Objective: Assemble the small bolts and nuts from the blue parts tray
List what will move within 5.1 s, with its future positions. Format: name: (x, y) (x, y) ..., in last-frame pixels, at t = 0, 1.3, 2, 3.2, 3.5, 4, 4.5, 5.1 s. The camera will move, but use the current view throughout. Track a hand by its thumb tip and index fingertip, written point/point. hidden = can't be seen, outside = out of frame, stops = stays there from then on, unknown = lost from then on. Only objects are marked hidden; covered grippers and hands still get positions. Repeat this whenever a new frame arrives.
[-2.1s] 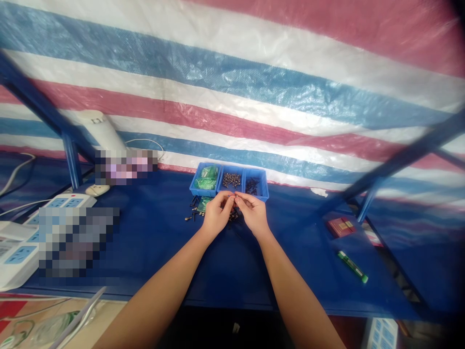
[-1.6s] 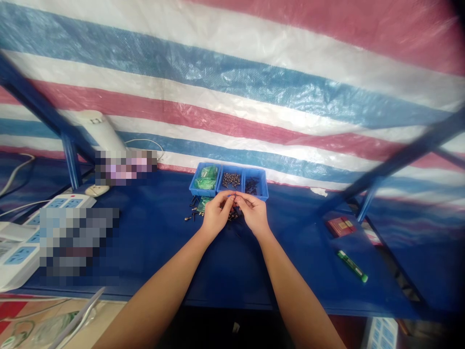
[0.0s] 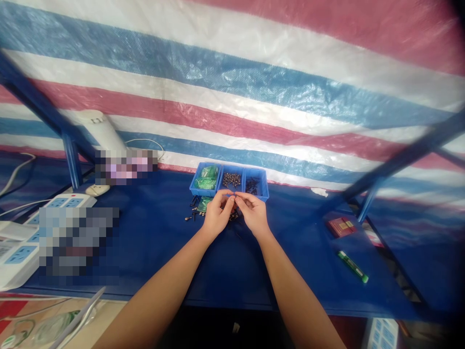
left hand: (233, 200)/(233, 196) (232, 198)/(233, 203) (223, 194)/(226, 204) (238, 203)/(238, 199) (232, 198)/(233, 204) (232, 198)/(233, 205) (231, 198)/(232, 206) (233, 199)/(233, 201)
right hand: (237, 199)/(235, 194) (235, 201)/(234, 196) (231, 231)/(239, 228) (241, 196)/(241, 196) (238, 199)/(238, 195) stops

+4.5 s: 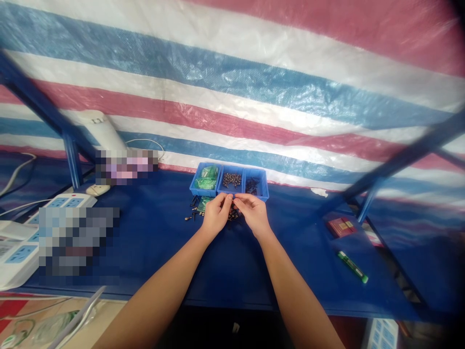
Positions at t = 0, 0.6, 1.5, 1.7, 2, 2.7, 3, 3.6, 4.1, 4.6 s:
small black bolt: hidden hidden hidden hidden (236, 218) (236, 209) (237, 201) (235, 198) stops
left hand: (231, 198)/(232, 206) (232, 199)/(233, 201) (225, 195)/(226, 207) (226, 195)/(227, 206) (227, 196)/(228, 207) (231, 198)/(231, 205) (235, 201)/(236, 201) (233, 199)/(232, 193) (236, 201)/(236, 198) (234, 201)/(234, 198)
right hand: (236, 200)/(235, 196) (236, 200)/(236, 197) (254, 191)/(254, 185) (245, 200)/(241, 199) (238, 219)/(238, 220) (240, 210)/(238, 209) (239, 205)/(238, 205) (237, 201)/(237, 197) stops

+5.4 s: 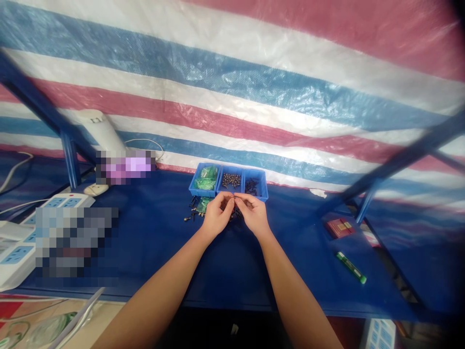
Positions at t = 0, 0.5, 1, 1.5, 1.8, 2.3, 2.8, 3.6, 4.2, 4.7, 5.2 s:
left hand: (233, 201)/(233, 199) (231, 201)/(231, 203) (232, 200)/(232, 200) (232, 199)/(231, 201) (230, 198)/(228, 209) (231, 198)/(228, 210) (230, 197)/(228, 210) (231, 199)/(230, 209) (222, 196)/(224, 209) (217, 201)/(222, 197) (219, 202)/(225, 200)
right hand: (237, 200)/(234, 196) (236, 203)/(232, 196) (237, 202)/(232, 196) (236, 202)/(232, 197) (233, 204)/(229, 198) (233, 204)/(229, 199) (232, 204)/(229, 198) (235, 202)/(232, 197) (234, 204)/(231, 193) (235, 220)/(232, 219) (234, 217)/(233, 217)

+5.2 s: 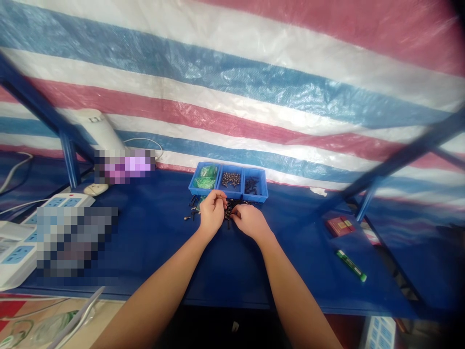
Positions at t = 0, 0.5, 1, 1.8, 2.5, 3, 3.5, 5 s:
small black bolt: (231, 214) (234, 197) stops
left hand: (219, 201)/(225, 199) (232, 200)/(234, 200) (232, 199)/(233, 198) (229, 197)/(228, 208) (230, 197)/(230, 203) (232, 200)/(232, 195) (230, 198)/(231, 202) (229, 197)/(230, 204)
right hand: (234, 216)/(233, 216) (237, 199)/(236, 197) (236, 199)/(235, 196) (233, 203)/(229, 198) (233, 202)/(231, 196) (237, 198)/(234, 194) (233, 201)/(231, 195) (234, 202)/(230, 197)

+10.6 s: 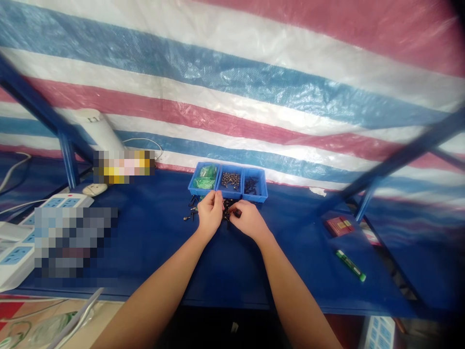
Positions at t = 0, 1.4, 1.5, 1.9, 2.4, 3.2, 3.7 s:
small black bolt: (229, 212) (232, 197) stops
left hand: (220, 193)/(222, 205) (232, 198)/(231, 206) (232, 198)/(232, 201) (230, 197)/(229, 209) (230, 197)/(228, 209) (232, 198)/(231, 206) (232, 199)/(231, 206)
right hand: (234, 215)/(229, 214) (235, 202)/(231, 197) (236, 200)/(233, 197) (234, 203)/(231, 198) (232, 204)/(229, 199) (235, 202)/(231, 197) (235, 201)/(231, 197)

